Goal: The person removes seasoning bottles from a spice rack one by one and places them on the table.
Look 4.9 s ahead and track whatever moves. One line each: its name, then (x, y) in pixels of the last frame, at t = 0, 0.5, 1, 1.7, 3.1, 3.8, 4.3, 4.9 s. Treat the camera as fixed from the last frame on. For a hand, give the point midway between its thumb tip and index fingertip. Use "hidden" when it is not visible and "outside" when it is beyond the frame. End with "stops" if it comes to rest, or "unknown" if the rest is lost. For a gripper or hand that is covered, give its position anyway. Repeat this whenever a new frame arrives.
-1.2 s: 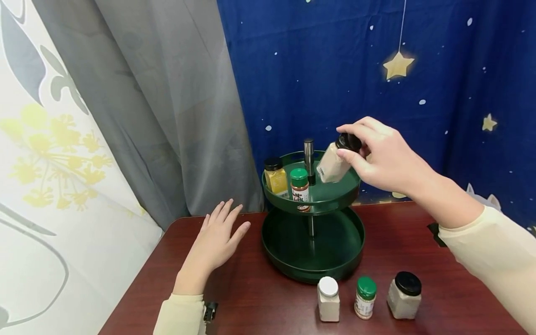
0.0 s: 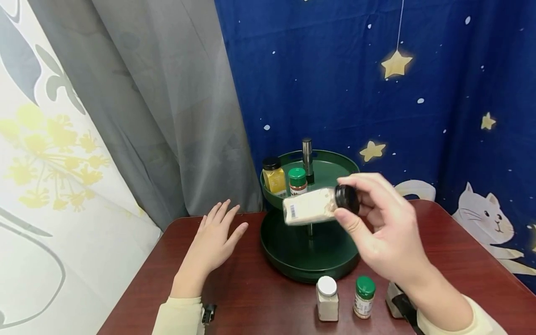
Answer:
slim black-capped jar of beige powder: (320, 205) (290, 249) (285, 288) (288, 302) stops
right hand: (330, 198) (289, 243) (271, 281) (272, 295) (288, 263) (346, 235) (351, 215) (314, 174)

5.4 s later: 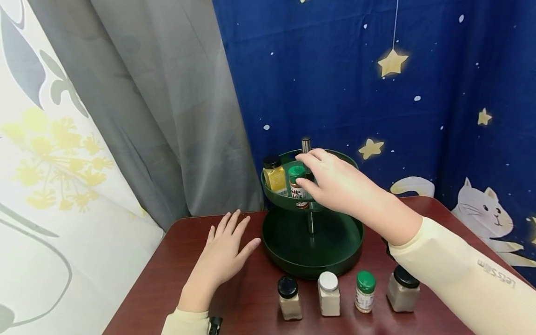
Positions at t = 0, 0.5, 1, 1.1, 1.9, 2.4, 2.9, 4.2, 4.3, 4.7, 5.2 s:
green-capped bottle of red spice: (298, 187) (297, 187) (298, 187) (297, 187) (301, 177) (291, 174) (265, 235) (257, 305) stops
right hand: (293, 170) (288, 177) (288, 176) (288, 176) (293, 164) (286, 161) (259, 225) (243, 303) stops

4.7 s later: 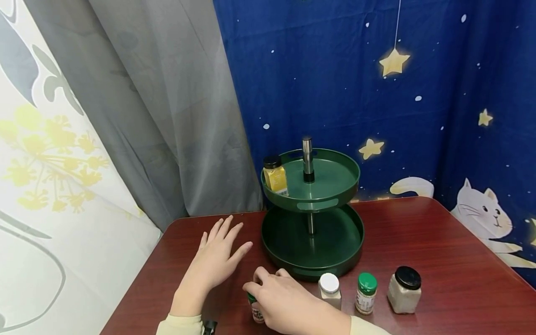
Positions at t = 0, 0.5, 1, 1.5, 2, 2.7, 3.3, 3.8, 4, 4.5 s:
black-capped jar of yellow powder: (275, 175) (275, 175) (275, 175) (275, 175) (275, 175) (275, 175) (273, 178) (273, 175) (274, 173) (262, 160)
right hand: (243, 305) (241, 304) (252, 287) (341, 241) (345, 245) (287, 175) (255, 161) (258, 161) (261, 158) (253, 148)

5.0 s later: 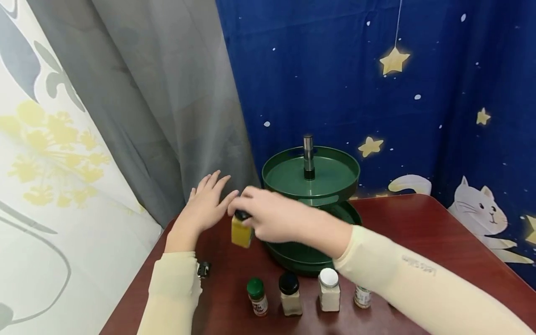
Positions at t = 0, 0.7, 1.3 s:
black-capped jar of yellow powder: (242, 229) (231, 300) (227, 308)
right hand: (232, 222) (220, 299) (215, 307)

